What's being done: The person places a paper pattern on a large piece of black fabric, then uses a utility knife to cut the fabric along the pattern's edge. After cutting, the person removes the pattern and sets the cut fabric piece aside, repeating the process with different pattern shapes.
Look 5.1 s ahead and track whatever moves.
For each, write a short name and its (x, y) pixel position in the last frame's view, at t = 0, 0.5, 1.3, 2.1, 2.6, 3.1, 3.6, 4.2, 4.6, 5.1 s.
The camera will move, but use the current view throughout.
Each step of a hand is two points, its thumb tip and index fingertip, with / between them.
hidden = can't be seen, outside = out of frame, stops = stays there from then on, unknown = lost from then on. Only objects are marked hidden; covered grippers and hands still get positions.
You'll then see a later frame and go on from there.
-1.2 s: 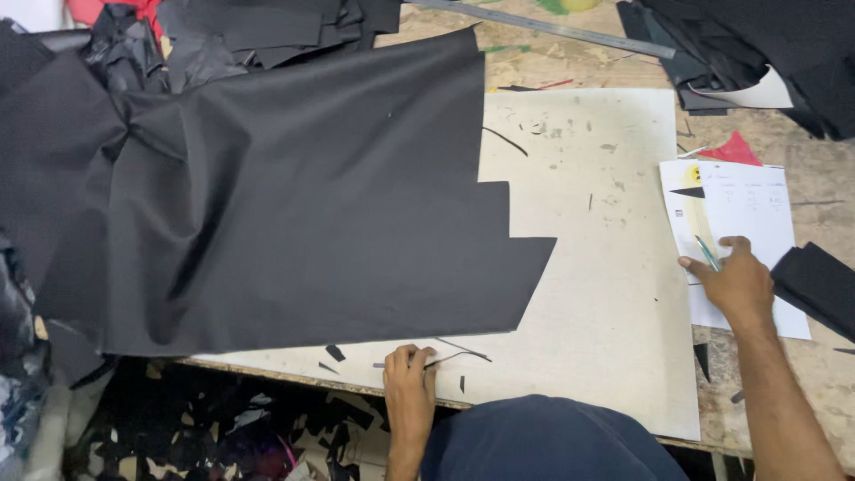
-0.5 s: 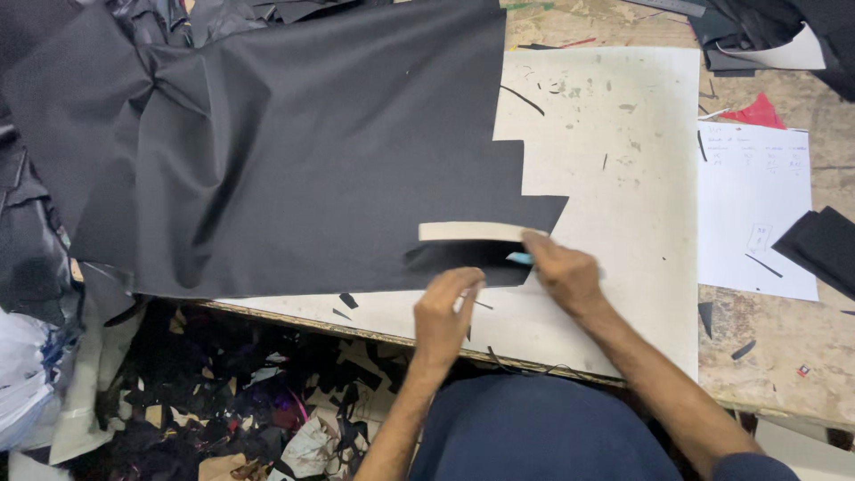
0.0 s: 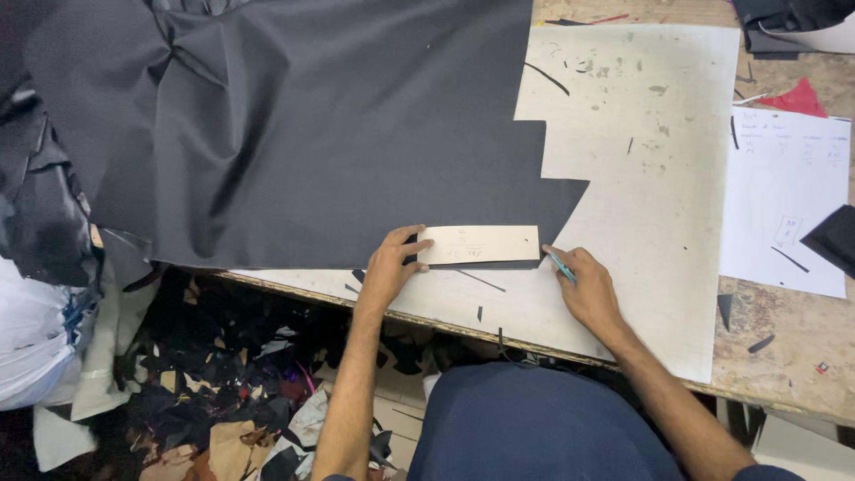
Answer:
rectangular paper pattern: (478, 244) (476, 249) (480, 251) (493, 259) (495, 256) (499, 243) (526, 164) (490, 249) (489, 254) (490, 256)
teal utility knife: (562, 267) (556, 275) (568, 275) (571, 292) (573, 295) (601, 270) (658, 216) (570, 256) (562, 249) (560, 255)
left hand: (425, 270)/(431, 242) (424, 270)/(429, 248) (445, 263)/(467, 242) (435, 284)/(439, 257) (447, 286)/(457, 243) (448, 239)/(447, 214) (440, 164)/(446, 161) (432, 266)/(439, 263) (433, 279)/(441, 262) (434, 279)/(442, 267)
right hand: (556, 268)/(544, 248) (554, 276)/(536, 256) (556, 280)/(557, 259) (555, 291)/(558, 266) (555, 272)/(557, 256) (572, 246)/(584, 240) (619, 204)/(619, 193) (542, 260)/(548, 251) stops

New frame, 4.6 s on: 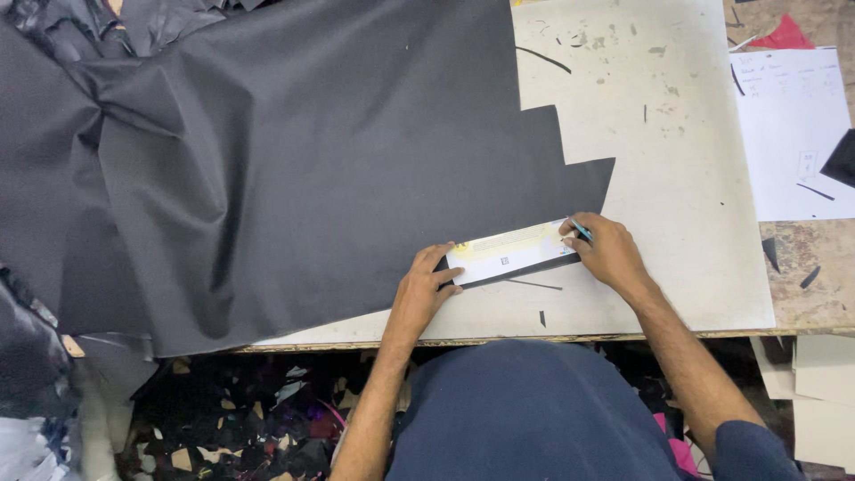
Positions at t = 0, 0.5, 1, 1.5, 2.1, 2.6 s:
teal utility knife: (581, 230) (580, 236) (578, 232) (593, 250) (591, 263) (619, 217)
left hand: (460, 292)/(464, 272) (460, 292)/(464, 278) (471, 278)/(492, 261) (500, 265)/(556, 242) (501, 268)/(564, 232) (492, 279)/(529, 247)
right hand: (566, 241)/(566, 231) (568, 244)/(566, 234) (567, 243)/(564, 234) (593, 254)/(595, 230) (589, 274)/(589, 251) (619, 226)/(617, 204)

